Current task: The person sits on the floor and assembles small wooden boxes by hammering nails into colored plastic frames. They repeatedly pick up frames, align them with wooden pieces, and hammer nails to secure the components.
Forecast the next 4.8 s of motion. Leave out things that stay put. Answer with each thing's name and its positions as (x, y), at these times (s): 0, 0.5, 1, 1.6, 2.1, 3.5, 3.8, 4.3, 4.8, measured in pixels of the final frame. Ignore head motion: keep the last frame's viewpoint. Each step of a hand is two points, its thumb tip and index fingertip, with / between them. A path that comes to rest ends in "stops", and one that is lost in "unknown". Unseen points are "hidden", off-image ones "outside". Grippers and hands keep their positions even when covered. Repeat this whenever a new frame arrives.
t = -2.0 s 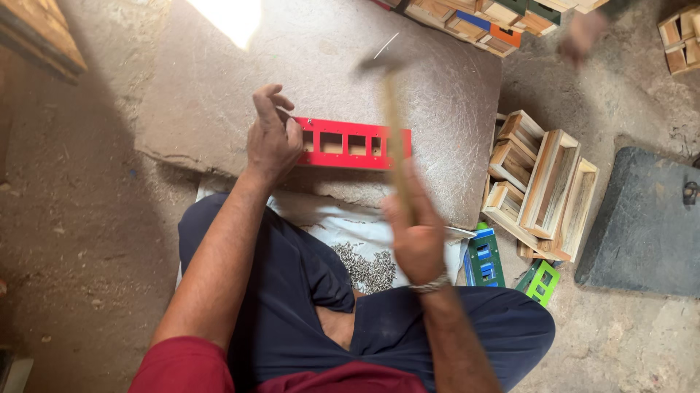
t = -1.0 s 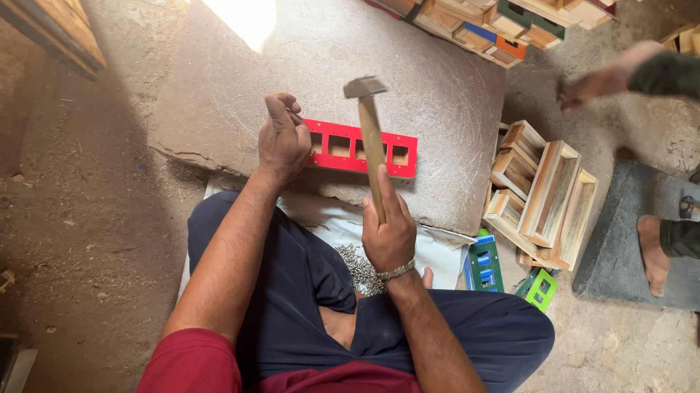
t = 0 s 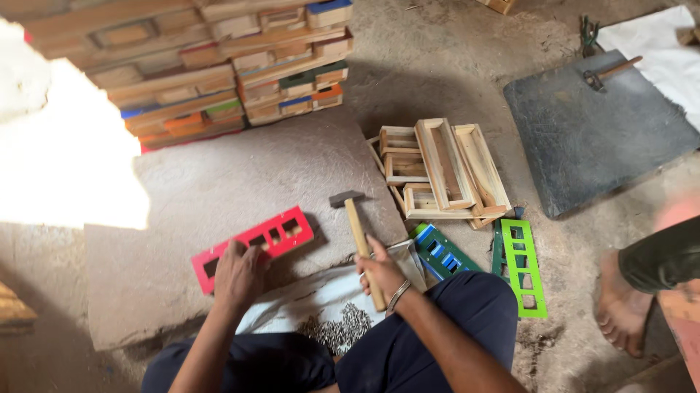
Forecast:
wooden-handled hammer: (360, 240) (354, 241) (349, 240) (361, 195) (352, 237) (352, 246) (378, 178) (354, 263) (354, 275)
wooden box with red plastic frame: (254, 247) (284, 3) hidden hidden hidden hidden hidden hidden hidden
open wooden box: (444, 164) (444, 164) (444, 164) (443, 162) (331, 149) (259, 238) (259, 239) (260, 240) (253, 243)
left hand: (270, 262)/(261, 252) (275, 42)/(284, 19) (340, 11)/outside (433, 174)/(444, 169) (354, 153)/(346, 146) (253, 236)/(250, 239) (250, 235)/(246, 241) (249, 237)/(246, 241) (230, 278)/(202, 269)
right hand: (357, 258)/(365, 235) (352, 253)/(361, 234) (352, 249)/(359, 231) (364, 239)/(378, 222) (354, 245)/(356, 241) (349, 265)/(354, 247) (350, 242)/(365, 221) (341, 292)/(349, 273) (341, 296)/(345, 282)

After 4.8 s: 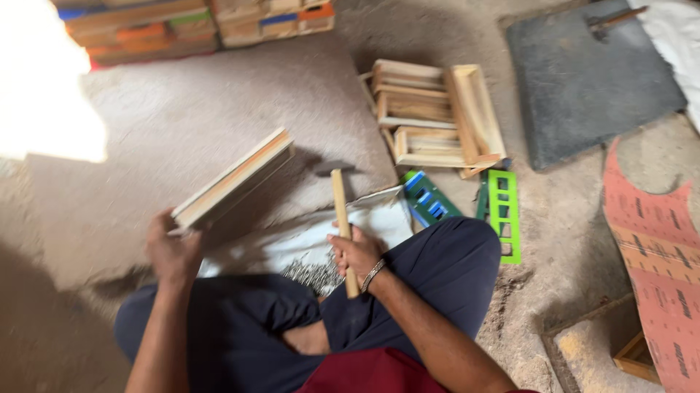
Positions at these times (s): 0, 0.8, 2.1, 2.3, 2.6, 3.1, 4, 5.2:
wooden-handled hammer: (342, 218) (226, 231) (358, 202) stops
open wooden box: (233, 181) (254, 175) (239, 175) stops
left hand: (210, 217)/(177, 205) (203, 215)/(190, 204) (228, 209)/(210, 205) (248, 228)/(242, 218) (280, 268)/(268, 265) (293, 297)/(268, 275) (303, 302)/(288, 285) (330, 302)/(319, 297)
right hand: (330, 238)/(333, 225) (249, 270)/(250, 232) (421, 206)/(429, 188) (423, 192)/(433, 174) (380, 237)/(375, 223) (346, 293)/(346, 242) (338, 303)/(344, 291) (342, 300)/(343, 294)

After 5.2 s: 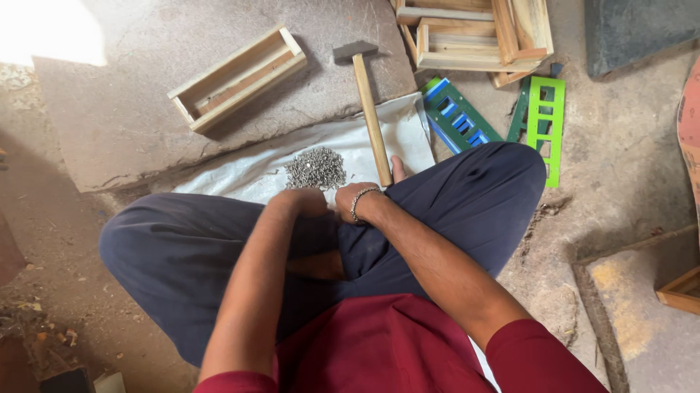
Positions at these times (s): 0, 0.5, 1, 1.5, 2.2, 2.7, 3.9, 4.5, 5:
open wooden box: (237, 79) (237, 79) (237, 79) (240, 74) (260, 86) (261, 100) (264, 98) (258, 84) (260, 84)
dark green plastic frame: (462, 118) (462, 118) (462, 118) (454, 104) (421, 61) (248, 83) (252, 83) (247, 67) (250, 67)
left hand: (335, 214)/(325, 210) (332, 203)/(322, 201) (308, 171)/(306, 172) (224, 99)/(217, 85) (225, 105)/(221, 97) (167, 95)/(172, 91) (200, 127)/(169, 57) (204, 107)/(167, 38) (208, 99)/(195, 90)
right hand: (346, 211)/(348, 207) (345, 189)/(348, 192) (358, 143)/(353, 136) (452, 141)/(461, 109) (394, 87)/(400, 50) (229, 112)/(215, 70) (315, 86)/(273, 34) (303, 70)/outside (294, 81)/(311, 11)

